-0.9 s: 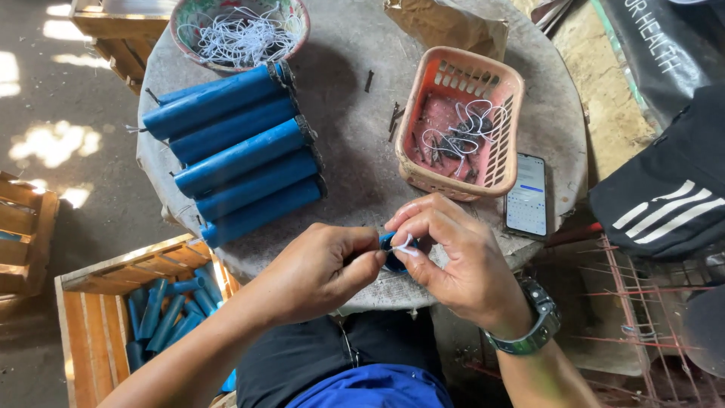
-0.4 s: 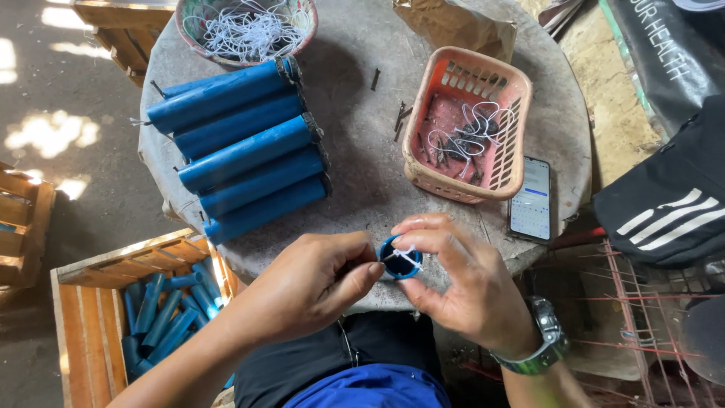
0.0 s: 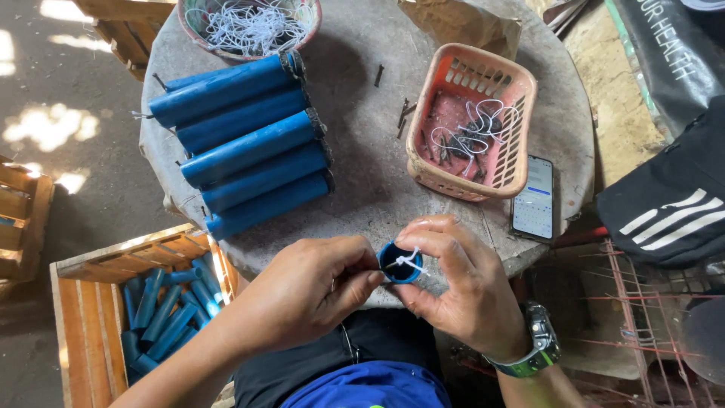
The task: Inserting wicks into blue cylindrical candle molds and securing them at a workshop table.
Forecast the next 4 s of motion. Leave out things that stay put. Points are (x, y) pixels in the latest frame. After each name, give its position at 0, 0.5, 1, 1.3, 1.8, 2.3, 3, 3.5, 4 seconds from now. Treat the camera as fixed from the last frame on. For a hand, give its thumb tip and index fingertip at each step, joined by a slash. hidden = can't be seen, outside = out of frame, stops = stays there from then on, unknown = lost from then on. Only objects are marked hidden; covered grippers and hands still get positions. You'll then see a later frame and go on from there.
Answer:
knotted white wick: (407, 261) (390, 271) hidden hidden hidden (423, 256) (401, 276) (409, 276) (434, 250)
dark metal nail: (389, 266) hidden hidden hidden hidden (398, 261) (367, 265) (371, 264) (399, 250)
left hand: (377, 280)/(368, 283) (356, 272)/(345, 283) (353, 272)/(343, 281) (353, 271)/(344, 279) (355, 270)/(346, 279) (386, 271)/(366, 276) (359, 267)/(345, 280) (360, 270)/(349, 280) (382, 293)/(382, 238)
right hand: (392, 281)/(403, 247) (393, 261)/(399, 247) (403, 261)/(407, 249) (403, 261)/(409, 247) (402, 264)/(407, 249) (413, 276)/(417, 241) (391, 272)/(388, 250) (398, 274)/(396, 247) (410, 277)/(435, 240)

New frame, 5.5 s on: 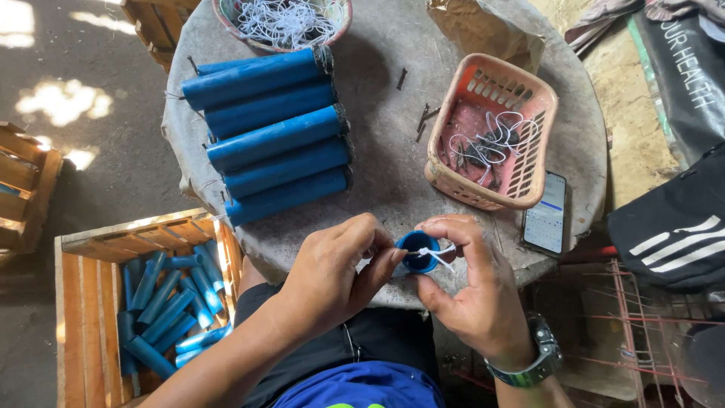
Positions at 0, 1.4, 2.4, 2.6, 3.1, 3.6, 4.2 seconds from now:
blue cylindrical candle mold: (416, 253) (396, 244) (417, 244) (412, 241) (414, 239) (404, 244) (383, 225)
dark metal nail: (407, 253) hidden (391, 271) (390, 271) hidden hidden hidden
left hand: (398, 253)/(381, 256) (423, 273)/(391, 225) (396, 238)/(407, 222) (395, 228)/(400, 220) (390, 242)/(391, 227) (377, 227)/(372, 227) (365, 238)/(364, 196)
right hand: (417, 276)/(427, 233) (418, 255)/(410, 222) (420, 270)/(423, 220) (415, 265)/(416, 218) (403, 261)/(404, 214) (388, 267)/(390, 217) (383, 250)/(389, 205)

